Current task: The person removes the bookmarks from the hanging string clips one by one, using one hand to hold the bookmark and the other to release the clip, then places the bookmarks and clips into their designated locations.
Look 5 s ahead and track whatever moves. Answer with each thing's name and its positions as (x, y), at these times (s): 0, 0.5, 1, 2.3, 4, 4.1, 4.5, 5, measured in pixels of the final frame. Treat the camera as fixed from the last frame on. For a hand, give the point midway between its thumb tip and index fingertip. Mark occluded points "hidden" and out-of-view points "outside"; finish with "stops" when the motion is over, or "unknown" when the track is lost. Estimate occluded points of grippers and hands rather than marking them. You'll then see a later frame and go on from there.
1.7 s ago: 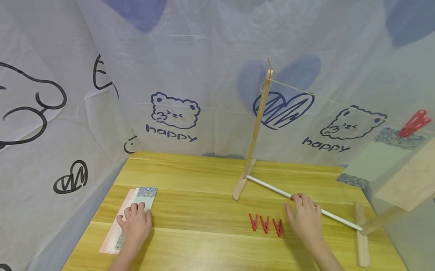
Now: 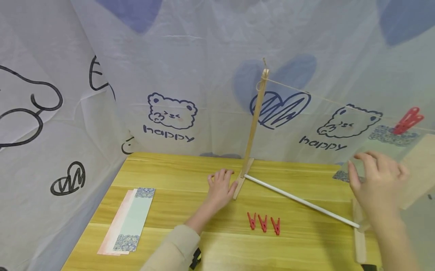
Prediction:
pale green bookmark with blue patterned ends: (378, 147) (378, 147) (378, 147) (378, 147) (378, 147) (378, 147) (372, 161) (370, 159)
left hand: (233, 174) (255, 173) (278, 171) (322, 163) (342, 165) (344, 165) (343, 170) (339, 173)
right hand: (345, 157) (364, 145) (384, 131) unknown

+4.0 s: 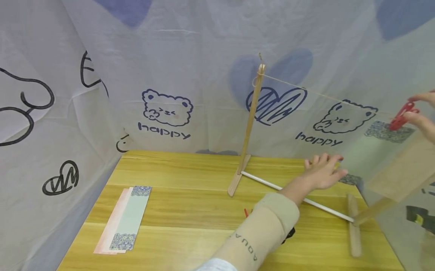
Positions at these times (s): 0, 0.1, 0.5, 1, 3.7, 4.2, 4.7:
pale green bookmark with blue patterned ends: (368, 157) (368, 157) (369, 159) (366, 158) (342, 152) (326, 153) (312, 153)
red plastic clothespin: hidden (403, 117) (402, 119) (401, 119) hidden (403, 118) (387, 129)
left hand: (338, 161) (340, 161) (339, 166) (335, 169) (314, 163) (302, 163) (289, 165)

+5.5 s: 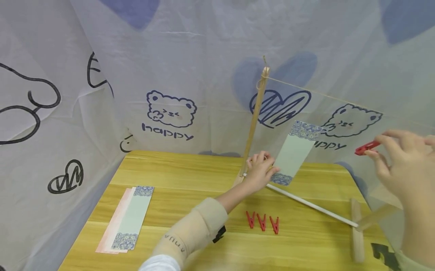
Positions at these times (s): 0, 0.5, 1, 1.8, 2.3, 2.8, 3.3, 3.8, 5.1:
pale green bookmark with blue patterned ends: (294, 155) (278, 157) (261, 161) (238, 167) (225, 173) (209, 177) (196, 182) (182, 187) (158, 205)
red plastic clothespin: (367, 148) (353, 156) (342, 163) (328, 174) (319, 183) (314, 190) (310, 197) (306, 204) (297, 217)
left hand: (273, 167) (260, 169) (245, 174) (225, 179) (213, 185) (200, 189) (188, 194) (176, 198) (148, 213)
right hand: (367, 143) (348, 151) (336, 159) (319, 171) (309, 180) (303, 185) (299, 195) (295, 203) (285, 209)

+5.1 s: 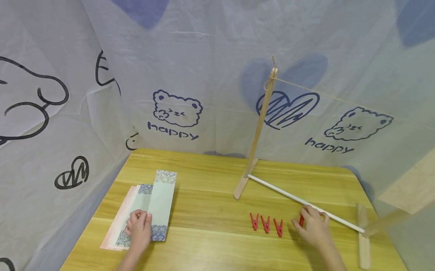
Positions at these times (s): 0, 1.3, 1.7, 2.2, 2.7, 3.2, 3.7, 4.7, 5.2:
pale green bookmark with blue patterned ends: (162, 204) (146, 212) stops
red plastic clothespin: (302, 221) (297, 227) (295, 229) (294, 230) (294, 229) (294, 228) (293, 228) hidden hidden
left hand: (152, 212) (136, 217) (136, 218) (134, 218) (134, 218) (134, 218) (135, 219) stops
right hand: (290, 212) (286, 220) (285, 223) (284, 222) (284, 222) (284, 223) (284, 223) (285, 218) (285, 218)

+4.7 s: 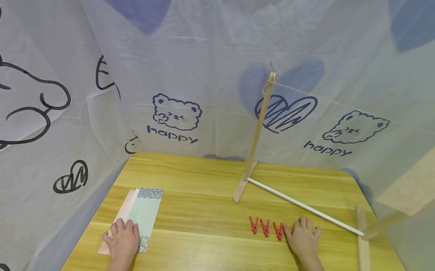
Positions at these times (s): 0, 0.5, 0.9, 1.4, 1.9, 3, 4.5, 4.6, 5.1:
left hand: (136, 222) (137, 221) (137, 222) (136, 223) (138, 221) (160, 205) (226, 193) (230, 192) (246, 188)
right hand: (285, 221) (285, 221) (285, 222) (285, 221) (289, 219) (297, 210) (329, 195) (331, 194) (345, 188)

